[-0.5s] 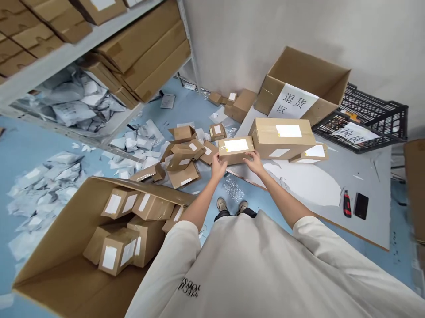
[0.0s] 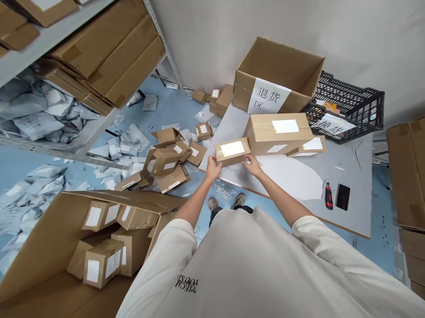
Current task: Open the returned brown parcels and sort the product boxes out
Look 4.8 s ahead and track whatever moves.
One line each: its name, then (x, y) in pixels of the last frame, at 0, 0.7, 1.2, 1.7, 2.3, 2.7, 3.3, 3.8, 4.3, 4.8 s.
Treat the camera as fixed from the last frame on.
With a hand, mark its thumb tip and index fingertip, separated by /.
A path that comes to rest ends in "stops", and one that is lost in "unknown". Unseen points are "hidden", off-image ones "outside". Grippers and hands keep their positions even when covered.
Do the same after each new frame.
medium brown parcel with white label: (232, 151) (234, 150) (221, 148) (216, 144) stops
large brown parcel with white labels: (278, 133) (278, 133) (278, 133) (278, 133) (275, 133) (271, 134) (269, 154) (260, 159) (257, 161) (260, 159)
left hand: (220, 163)/(216, 157) (228, 162)/(227, 148) (214, 154)/(212, 148) (211, 150)/(210, 141) (259, 137)/(260, 129) (261, 144)/(255, 126) (252, 168)/(249, 143) (239, 169)/(235, 153) (256, 177)/(252, 165) (266, 171)/(260, 160)
right hand: (242, 162)/(242, 157) (236, 158)/(234, 154) (227, 162)/(227, 155) (222, 158)/(221, 152) (288, 136)/(287, 132) (298, 137)/(301, 127) (305, 151)/(304, 149) (278, 176)/(281, 175) (279, 164)/(282, 154) (281, 156)/(284, 156)

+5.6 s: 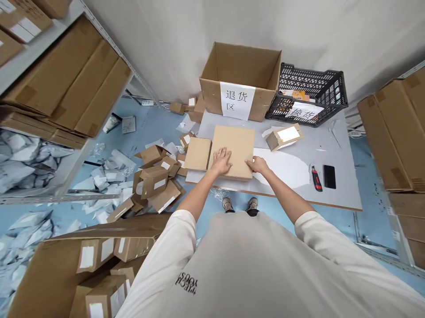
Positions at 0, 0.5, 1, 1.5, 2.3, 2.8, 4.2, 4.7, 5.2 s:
small taped brown parcel: (285, 137) (285, 137) (285, 137) (284, 133) (289, 151) (291, 164) (299, 169) (300, 163) (296, 169)
left hand: (231, 164)/(231, 152) (230, 164)/(231, 150) (265, 153)/(266, 142) (278, 143)/(270, 135) (278, 158)/(269, 150) (279, 166)/(273, 165) (288, 160)/(279, 158) unknown
right hand: (245, 160)/(249, 163) (248, 160)/(250, 160) (285, 151)/(284, 148) (293, 137)/(291, 132) (303, 156)/(297, 158) (305, 167)/(299, 174) (314, 163)/(306, 166) (316, 161)/(310, 162) (312, 163)/(305, 163)

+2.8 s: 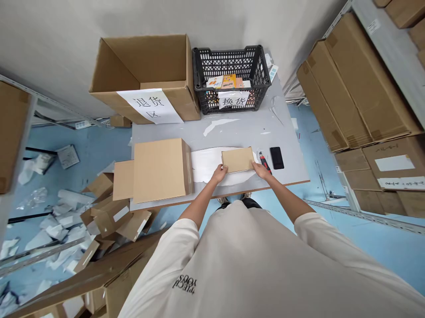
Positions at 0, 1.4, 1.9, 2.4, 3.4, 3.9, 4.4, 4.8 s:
small taped brown parcel: (237, 160) (244, 164) (243, 158) (243, 165) (241, 156) (235, 152) (241, 154) (225, 156)
left hand: (227, 165)/(224, 164) (231, 158)/(226, 157) unknown
right hand: (251, 159)/(250, 167) (257, 154)/(255, 156) (258, 152)/(256, 153) (255, 154)/(253, 154) (252, 154)/(250, 152) (244, 156)/(246, 151) (257, 150)/(250, 154) (238, 160)/(240, 160)

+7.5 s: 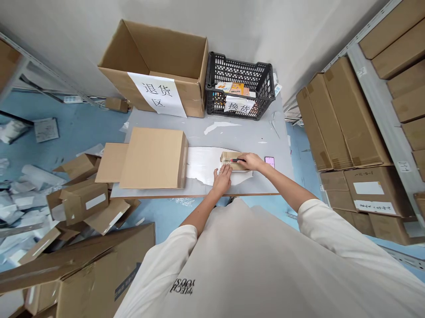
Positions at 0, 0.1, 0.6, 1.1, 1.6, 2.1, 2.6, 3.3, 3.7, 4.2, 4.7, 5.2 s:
red and black utility knife: (239, 160) (239, 160) (244, 159) (266, 158) (290, 156) (303, 158) (292, 159) (297, 162) (298, 163) (292, 158) (283, 163) (288, 162)
left hand: (227, 179)/(234, 167) (227, 180)/(234, 166) (226, 180)/(233, 166) (226, 180)/(232, 165) (234, 174)/(237, 163) (236, 170)/(239, 162) (233, 172)/(235, 164) (234, 171)/(237, 163) (234, 171)/(237, 162) (233, 162)/(236, 154) stops
right hand: (238, 161)/(236, 161) (238, 161)/(236, 161) (241, 161)/(241, 162) (255, 162)/(256, 163) (266, 160)/(267, 163) (265, 162)/(263, 163) (258, 164)/(255, 165) (256, 170)/(257, 173) (252, 170)/(254, 173) (260, 167)/(256, 164) (258, 172)/(253, 166) (258, 172)/(253, 165)

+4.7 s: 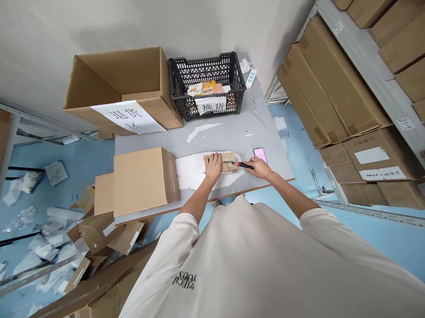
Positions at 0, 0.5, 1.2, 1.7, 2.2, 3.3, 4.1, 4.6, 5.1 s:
red and black utility knife: (245, 165) (245, 164) (241, 163) (242, 165) (245, 163) (232, 155) (243, 154) (239, 164) (243, 159)
left hand: (221, 162)/(222, 154) (220, 162)/(222, 153) (220, 163)/(222, 153) (220, 162)/(221, 154) (219, 163)/(221, 154) (215, 170)/(214, 167) (228, 171)/(225, 156) (223, 174)/(227, 162) (222, 173)/(227, 165)
right hand: (247, 168)/(242, 162) (247, 168)/(242, 162) (243, 166)/(237, 160) (244, 168)/(240, 161) (247, 167)/(243, 161) (231, 161)/(233, 158) (240, 157)/(243, 156) (235, 164)/(238, 165) (243, 162)/(243, 161)

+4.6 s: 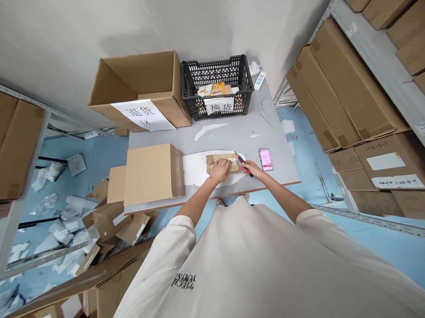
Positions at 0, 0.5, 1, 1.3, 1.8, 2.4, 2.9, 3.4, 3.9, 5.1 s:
red and black utility knife: (243, 163) (248, 159) (243, 158) (249, 161) (249, 164) (247, 164) (252, 162) (247, 164) (246, 163) (252, 159)
left hand: (227, 172)/(232, 161) (226, 171)/(232, 163) (227, 172)/(232, 163) (227, 172)/(232, 164) (228, 173)/(232, 164) (228, 171)/(232, 163) (231, 169)/(232, 156) (226, 163)/(228, 152) (227, 161)/(228, 153) (223, 170)/(213, 156)
right hand: (239, 163)/(242, 164) (248, 161)/(247, 161) (247, 157)/(244, 157) (249, 162)/(246, 163) (249, 164)/(248, 166) (248, 166)/(247, 167) (251, 163)/(252, 165) (249, 167)/(246, 163) (247, 166)/(245, 161) (251, 163)/(252, 161)

